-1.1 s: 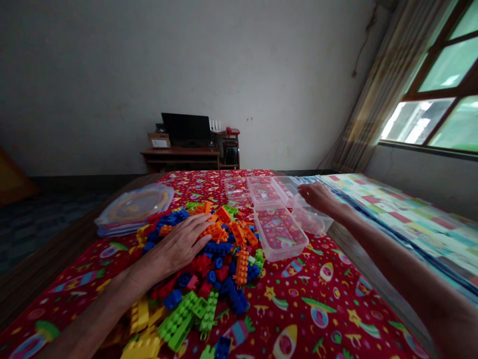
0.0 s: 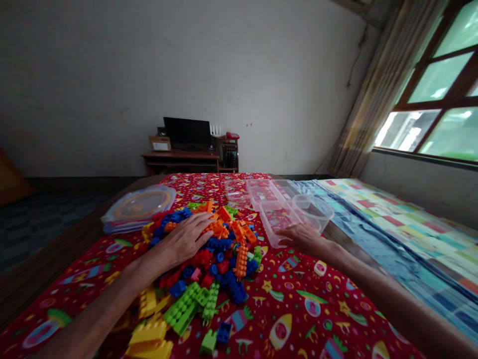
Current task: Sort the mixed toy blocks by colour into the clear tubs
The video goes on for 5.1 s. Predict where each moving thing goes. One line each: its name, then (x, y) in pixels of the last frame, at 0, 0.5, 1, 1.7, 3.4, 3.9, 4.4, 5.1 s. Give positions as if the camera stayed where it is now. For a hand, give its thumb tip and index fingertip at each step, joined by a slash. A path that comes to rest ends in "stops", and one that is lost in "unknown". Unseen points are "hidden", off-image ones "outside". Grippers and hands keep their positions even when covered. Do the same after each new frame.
right hand: (281, 242)/(277, 236) (307, 218)/(298, 214) (310, 221)/(298, 213) (276, 195)/(276, 192) unknown

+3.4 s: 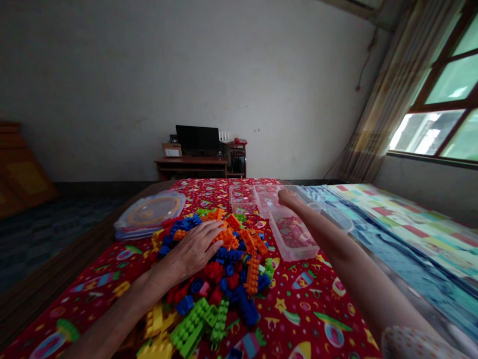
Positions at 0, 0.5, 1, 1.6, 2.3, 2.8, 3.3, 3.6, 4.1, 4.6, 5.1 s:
pile of mixed colour toy blocks: (209, 275) (209, 275) (209, 275) (209, 275) (209, 275) (209, 275) (209, 275) (209, 275) (209, 275) (204, 279) (199, 290)
left hand: (220, 243)/(226, 230) (222, 243)/(226, 229) (221, 243)/(227, 229) (222, 242)/(226, 228) (221, 242)/(226, 228) (222, 242)/(227, 228) (222, 242)/(227, 228) (223, 242)/(227, 228) (218, 237)/(223, 223) (159, 283)/(157, 246) (165, 283)/(153, 242)

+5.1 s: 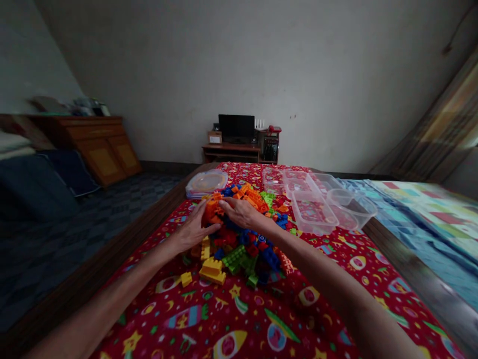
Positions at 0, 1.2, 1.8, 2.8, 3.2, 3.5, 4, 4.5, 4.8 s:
pile of mixed colour toy blocks: (240, 232) (238, 237) (238, 236) (238, 234) (238, 237) (237, 239) (235, 236) (236, 232) (231, 227)
left hand: (220, 224)/(211, 199) (200, 196)/(203, 187) (200, 199)/(203, 192) (222, 237)/(227, 204) (222, 218)/(222, 194) (170, 211)/(172, 207) (214, 203)/(218, 193) (216, 287)/(228, 241) (227, 243)/(237, 216)
right hand: (219, 202)/(221, 204) (249, 198)/(247, 191) (238, 189)/(241, 191) unknown

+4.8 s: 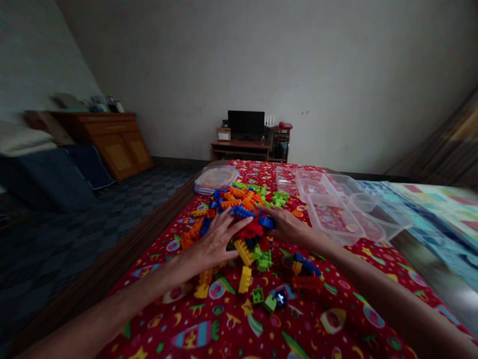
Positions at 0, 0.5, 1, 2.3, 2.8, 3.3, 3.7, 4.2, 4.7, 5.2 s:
pile of mixed colour toy blocks: (243, 231) (244, 234) (245, 232) (245, 235) (246, 233) (246, 236) (248, 236) (250, 243) stops
left hand: (238, 248)/(249, 220) (220, 224)/(221, 202) (222, 264)/(221, 225) (227, 215)/(214, 189) (217, 219)/(212, 194) (217, 211)/(211, 196) (216, 238)/(208, 207) (245, 233)/(233, 197) (219, 230)/(224, 208) (210, 211)/(212, 204)
right hand: (268, 233)/(257, 207) (277, 229)/(269, 205) (279, 253)/(264, 236) unknown

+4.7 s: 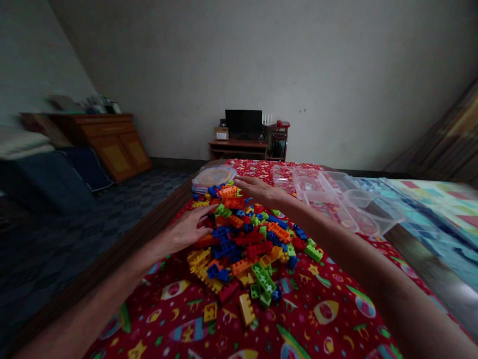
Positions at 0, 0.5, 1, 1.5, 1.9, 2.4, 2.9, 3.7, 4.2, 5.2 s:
pile of mixed colour toy blocks: (246, 242) (245, 241) (241, 242) (240, 227) (249, 227) (247, 227) (247, 231) (253, 233) (253, 239) (253, 241)
left hand: (216, 228)/(220, 207) (207, 210)/(210, 203) (201, 246)/(211, 217) (216, 309)/(238, 284) (224, 222)/(246, 204) (231, 195)/(230, 181) (204, 211)/(206, 204) (206, 185)/(214, 183) (221, 189)/(225, 188) (214, 188)/(210, 190)

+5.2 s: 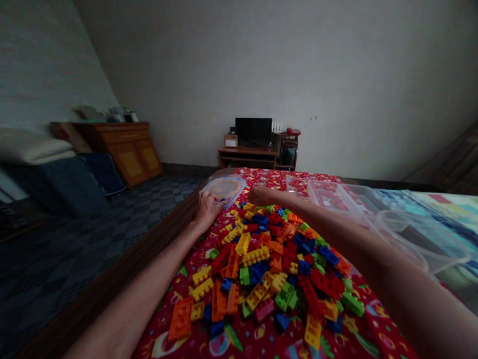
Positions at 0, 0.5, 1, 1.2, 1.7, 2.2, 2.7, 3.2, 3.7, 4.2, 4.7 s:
pile of mixed colour toy blocks: (267, 267) (267, 268) (269, 270) (267, 268) (270, 268) (278, 258) (285, 257) (281, 258) (275, 254) (281, 263) (282, 262)
left hand: (223, 201)/(219, 203) (220, 211)/(217, 211) (239, 214)/(243, 214) unknown
right hand: (254, 201)/(254, 206) (246, 206)/(246, 210) (242, 219)/(241, 222) (260, 212)/(258, 216) (300, 222)/(286, 219) (283, 328)/(261, 293) (296, 251)/(288, 247) (283, 224)/(277, 208) (283, 231)/(280, 218) (289, 236)/(283, 222) (310, 221)/(297, 214)

